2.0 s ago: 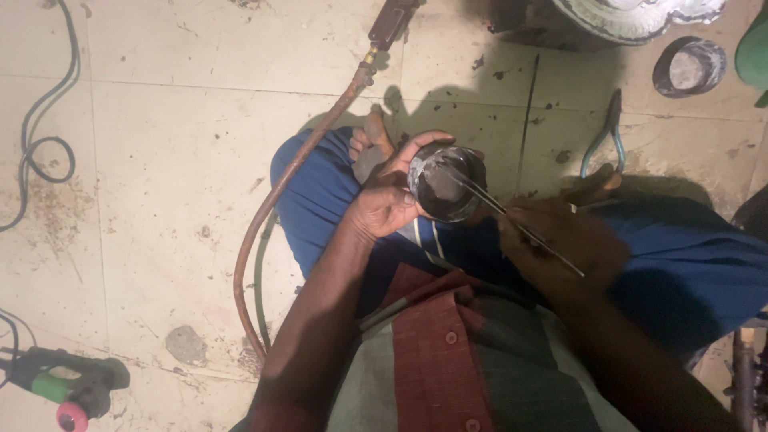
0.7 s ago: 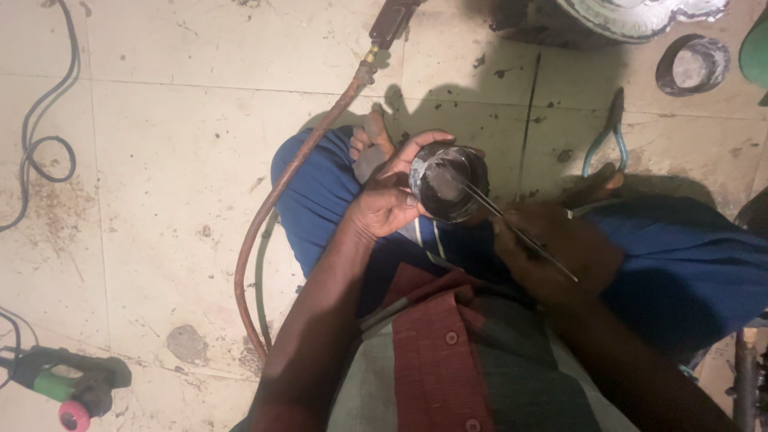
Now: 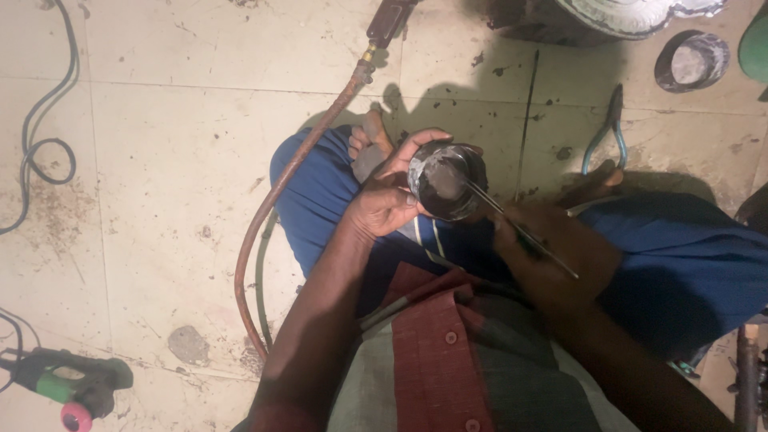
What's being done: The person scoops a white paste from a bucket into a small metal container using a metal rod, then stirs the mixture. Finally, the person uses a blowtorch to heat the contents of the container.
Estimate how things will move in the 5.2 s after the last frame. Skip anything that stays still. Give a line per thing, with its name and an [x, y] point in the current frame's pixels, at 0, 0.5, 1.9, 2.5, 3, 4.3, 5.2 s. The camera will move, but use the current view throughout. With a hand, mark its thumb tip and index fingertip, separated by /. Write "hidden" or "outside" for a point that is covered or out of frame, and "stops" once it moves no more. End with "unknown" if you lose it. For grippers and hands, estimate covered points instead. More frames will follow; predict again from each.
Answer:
small round metal container: [448, 180] [446, 181] [448, 183] [447, 184] [446, 186] [433, 175] [438, 182]
long metal tweezers: [510, 221] [527, 220] [646, 64] [647, 62] [656, 58] [548, 231] [498, 223]
left hand: [414, 201]/[445, 135] [414, 204]/[445, 135] [411, 203]/[451, 136] [408, 206]/[449, 138] [409, 205]/[449, 138] [390, 156]/[440, 153] [395, 172]/[446, 150]
right hand: [498, 222]/[504, 211] [508, 210]/[514, 198] [634, 68]/[645, 62] [640, 72]/[643, 63] [651, 63]/[656, 56] [539, 229]/[552, 215] [491, 222]/[495, 209]

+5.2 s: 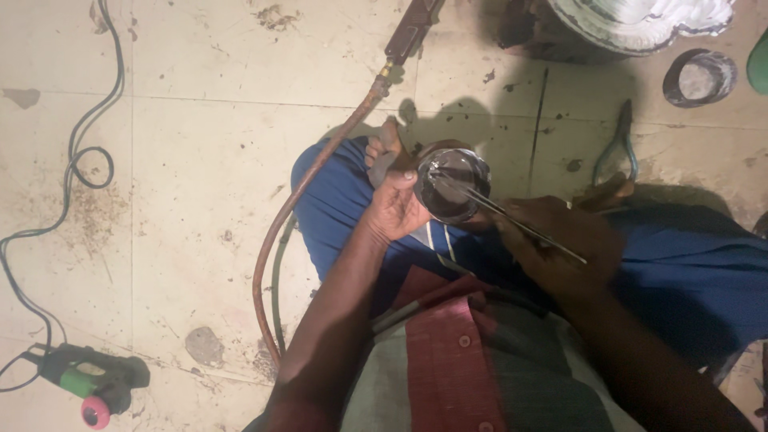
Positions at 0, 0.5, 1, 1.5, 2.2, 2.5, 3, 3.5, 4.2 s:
small round metal container: [452, 184] [453, 184] [444, 179] [442, 182] [445, 187] [445, 187] [450, 186] [501, 109] [503, 109]
long metal tweezers: [510, 218] [507, 213] [588, 139] [663, 71] [652, 70] [655, 71] [749, 74] [616, 137] [626, 141]
left hand: [411, 173]/[461, 154] [411, 176]/[454, 146] [401, 171]/[445, 155] [402, 171]/[446, 148] [404, 176]/[452, 149] [402, 176]/[451, 151] [416, 202]/[451, 141] [506, 142]/[491, 71] [511, 130]/[480, 56]
right hand: [503, 217]/[507, 205] [501, 211]/[504, 205] [670, 169]/[667, 175] [665, 76]/[672, 70] [649, 72]/[654, 69] [649, 72]/[659, 67] [741, 89]/[755, 82] [589, 184]/[578, 176] [580, 193]/[580, 190]

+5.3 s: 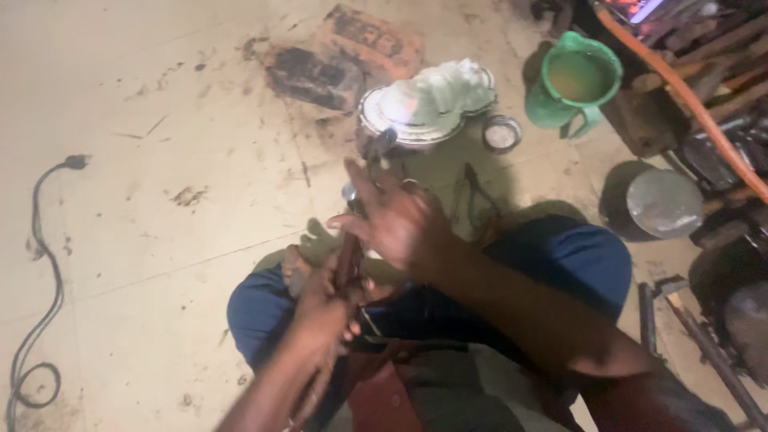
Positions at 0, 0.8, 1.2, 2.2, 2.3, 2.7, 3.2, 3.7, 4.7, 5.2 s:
gas blowtorch with hose: [352, 234] [378, 250] [377, 248] [373, 256] [371, 257] [376, 242] [346, 224] [344, 224] [372, 234] [380, 241]
left hand: [358, 289]/[356, 247] [382, 298]/[363, 252] [380, 293]/[360, 249] [371, 305]/[366, 246] [370, 306]/[365, 245] [362, 317]/[362, 249] [341, 290]/[332, 232] [330, 292]/[332, 244] [357, 296]/[347, 248] [370, 306]/[354, 258]
right hand: [347, 223]/[363, 175] [375, 211]/[372, 208] [382, 220]/[369, 210] [356, 218]/[365, 211] [356, 225]/[364, 208] [428, 249]/[428, 229] [414, 260]/[416, 237] [413, 254]/[417, 233] [356, 252]/[360, 210] [365, 230]/[369, 204]

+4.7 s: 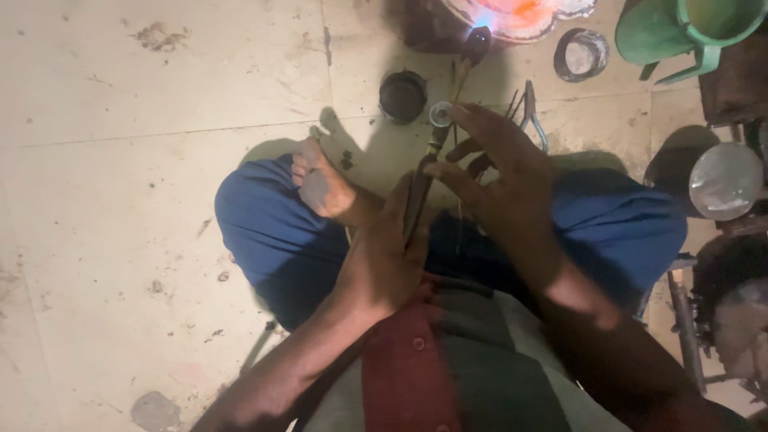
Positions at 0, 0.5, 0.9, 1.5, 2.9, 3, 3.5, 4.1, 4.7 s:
gas blowtorch with hose: [434, 146] [446, 156] [455, 151] [446, 148] [460, 151] [457, 153] [458, 160] [454, 154] [459, 150]
thin metal rod: [457, 150] [457, 150] [457, 150] [443, 173] [491, 91] [500, 51] [463, 55] hidden hidden
left hand: [423, 224]/[419, 161] [433, 237]/[423, 175] [435, 239]/[438, 163] [428, 245]/[438, 156] [444, 236]/[445, 160] [439, 242]/[445, 158] [441, 247]/[444, 164] [440, 239]/[441, 158] [440, 239]/[451, 156]
right hand: [433, 168]/[453, 112] [444, 141]/[459, 105] [508, 127]/[515, 108] [451, 181]/[459, 148] [443, 152]/[474, 103] [445, 143]/[473, 100] [449, 145]/[466, 109] [602, 132]/[610, 99] [612, 178]/[609, 161]

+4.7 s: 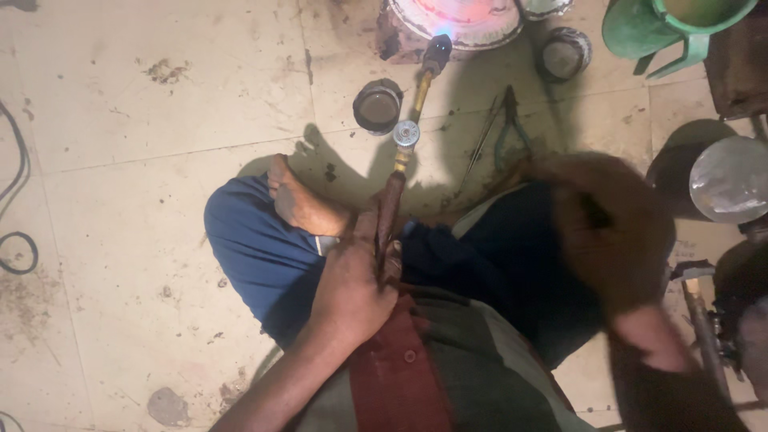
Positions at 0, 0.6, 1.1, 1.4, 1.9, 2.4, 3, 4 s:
thin metal rod: hidden [400, 75] [391, 74] [389, 75] [422, 127] [444, 161] stops
green plastic jug: [678, 24] [678, 24] [678, 24] [678, 24] [678, 24] [685, 15] [688, 34] [694, 90]
right hand: [560, 184]/[554, 167] [390, 155]/[403, 126] [385, 154]/[394, 115] [390, 156]/[397, 118] [511, 237]/[510, 211] [644, 59]/[695, 38] [672, 86]/[694, 70] [486, 205]/[493, 195]

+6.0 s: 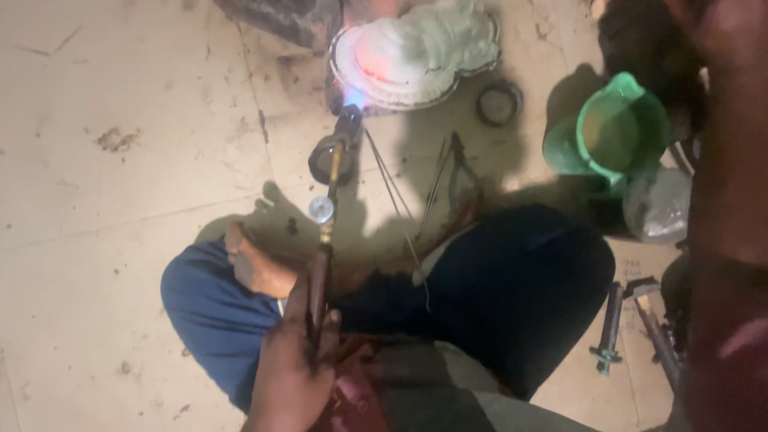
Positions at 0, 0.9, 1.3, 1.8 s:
left hand: [331, 319]/[311, 253] [334, 312]/[313, 248] [331, 314]/[317, 249] [339, 315]/[324, 243]

